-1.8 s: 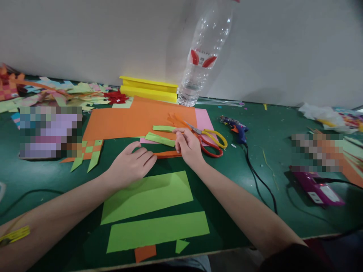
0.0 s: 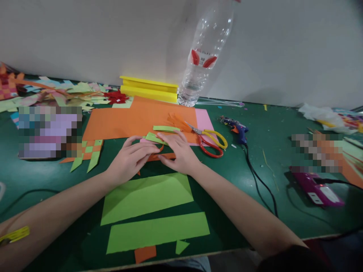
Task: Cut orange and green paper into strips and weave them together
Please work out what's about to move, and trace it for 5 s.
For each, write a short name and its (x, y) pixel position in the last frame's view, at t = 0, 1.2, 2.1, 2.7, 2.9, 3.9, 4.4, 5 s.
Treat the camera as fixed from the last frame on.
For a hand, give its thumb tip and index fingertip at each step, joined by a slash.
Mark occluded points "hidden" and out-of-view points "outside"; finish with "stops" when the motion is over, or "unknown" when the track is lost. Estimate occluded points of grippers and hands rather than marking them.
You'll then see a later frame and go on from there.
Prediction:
left hand: (150, 153)/(158, 152) (151, 150)/(151, 151) (149, 148)/(150, 141) (149, 148)/(151, 141) (148, 148)/(150, 142) (153, 153)/(156, 145) (156, 162)/(161, 155) (154, 159)/(156, 160)
right hand: (160, 156)/(156, 135) (165, 148)/(165, 147) (165, 145)/(165, 141) (166, 145)/(165, 141) (166, 146)/(165, 141) stops

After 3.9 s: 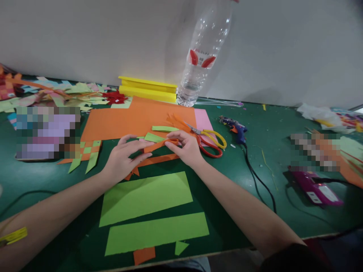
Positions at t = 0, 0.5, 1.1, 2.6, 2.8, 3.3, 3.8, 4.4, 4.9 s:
left hand: (151, 154)/(155, 146) (155, 163)/(159, 155) (153, 159)/(155, 160) (148, 147)/(144, 135) (147, 146)/(145, 143) (147, 147)/(148, 146) (146, 145)/(146, 145) (150, 153)/(150, 145) (151, 151)/(150, 144)
right hand: (166, 144)/(167, 138) (165, 145)/(165, 139) (165, 144)/(166, 139) (167, 142)/(169, 138) (167, 141)/(168, 139) (161, 151)/(162, 143) (163, 147)/(163, 147) (166, 145)/(166, 147) (166, 146)/(166, 147)

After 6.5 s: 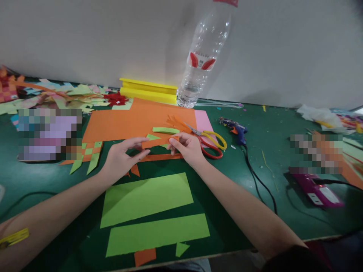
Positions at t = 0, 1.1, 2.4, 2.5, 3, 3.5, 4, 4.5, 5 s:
left hand: (149, 151)/(148, 141) (144, 148)/(149, 141) (146, 145)/(145, 148) (146, 145)/(145, 149) (145, 144)/(143, 147) (145, 145)/(145, 144) (143, 143)/(143, 143) stops

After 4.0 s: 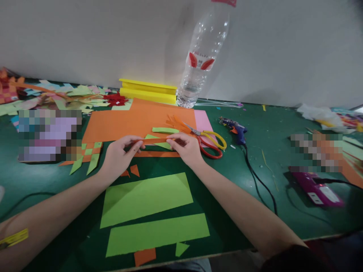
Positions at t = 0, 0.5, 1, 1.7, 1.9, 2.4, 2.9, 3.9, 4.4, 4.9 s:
folded orange paper strip: (155, 141) (155, 140) (155, 140) (156, 151) (157, 152) (151, 152) (147, 152) (150, 157) (152, 165) (153, 167)
folded green paper strip: (162, 144) (162, 144) (162, 144) (162, 144) (162, 144) (162, 144) (159, 140) (188, 127) (182, 130) (179, 132)
left hand: (142, 143)/(142, 143) (142, 143)/(143, 144) (142, 142)/(142, 143) (145, 149)/(147, 147) (145, 150)/(147, 150) (140, 151)/(140, 153) (132, 153)/(134, 154) (135, 157)/(136, 160) (138, 163)/(141, 166) (139, 163)/(141, 167)
right hand: (168, 141)/(167, 140) (168, 140)/(170, 141) (170, 140)/(169, 140) (197, 127)/(189, 131) (191, 130)/(185, 135) (177, 140)/(177, 141) (172, 150)/(173, 146) (190, 131)/(191, 131) (186, 134)/(187, 137) (182, 136)/(183, 138)

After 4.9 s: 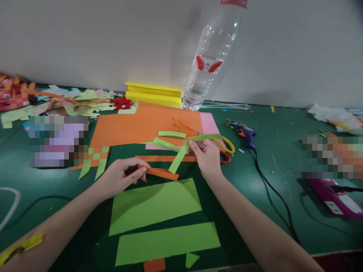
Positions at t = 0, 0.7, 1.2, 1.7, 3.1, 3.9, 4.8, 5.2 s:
folded orange paper strip: (160, 173) (159, 176) (158, 172) (158, 173) (158, 178) (159, 171) (157, 168) (153, 160)
folded green paper strip: (189, 141) (188, 144) (190, 142) (190, 141) (183, 147) (185, 147) (181, 166) (169, 177)
left hand: (146, 169)/(148, 172) (147, 168)/(148, 173) (147, 169)/(149, 171) (145, 170)/(149, 172) (144, 166)/(147, 170) (144, 166)/(147, 169) (143, 163)/(146, 168) (138, 159)/(143, 159)
right hand: (190, 141)/(191, 143) (189, 143)/(190, 143) (191, 142)/(192, 142) (191, 142)/(191, 143) (182, 152)/(182, 148) (185, 152)/(185, 148) (181, 158)/(172, 156) (174, 166)/(170, 145)

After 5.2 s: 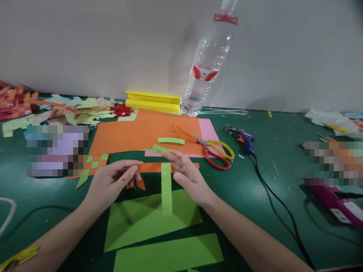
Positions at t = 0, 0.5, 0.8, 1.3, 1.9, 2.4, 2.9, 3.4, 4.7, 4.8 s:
folded orange paper strip: (152, 168) (149, 163) (151, 175) (151, 215) (141, 203) (148, 217) (144, 219) (142, 216) (139, 222) (140, 220)
folded green paper strip: (167, 187) (172, 174) (177, 174) (164, 194) (162, 183) (159, 191) (159, 192) (160, 192) (168, 199) (168, 199)
left hand: (137, 167)/(141, 167) (133, 165)/(137, 164) (141, 174)/(142, 179) (153, 194)/(156, 175) (154, 188)/(155, 187) (159, 197)/(162, 183) (156, 195)/(159, 186) (155, 192)/(158, 188) (156, 196)/(159, 189) (156, 196)/(160, 187)
right hand: (173, 174)/(168, 153) (168, 170)/(166, 175) (171, 167)/(171, 173) (159, 194)/(159, 197) (162, 184)/(163, 191) (159, 199)/(162, 205) (159, 198)/(164, 199) (159, 198)/(162, 201) stops

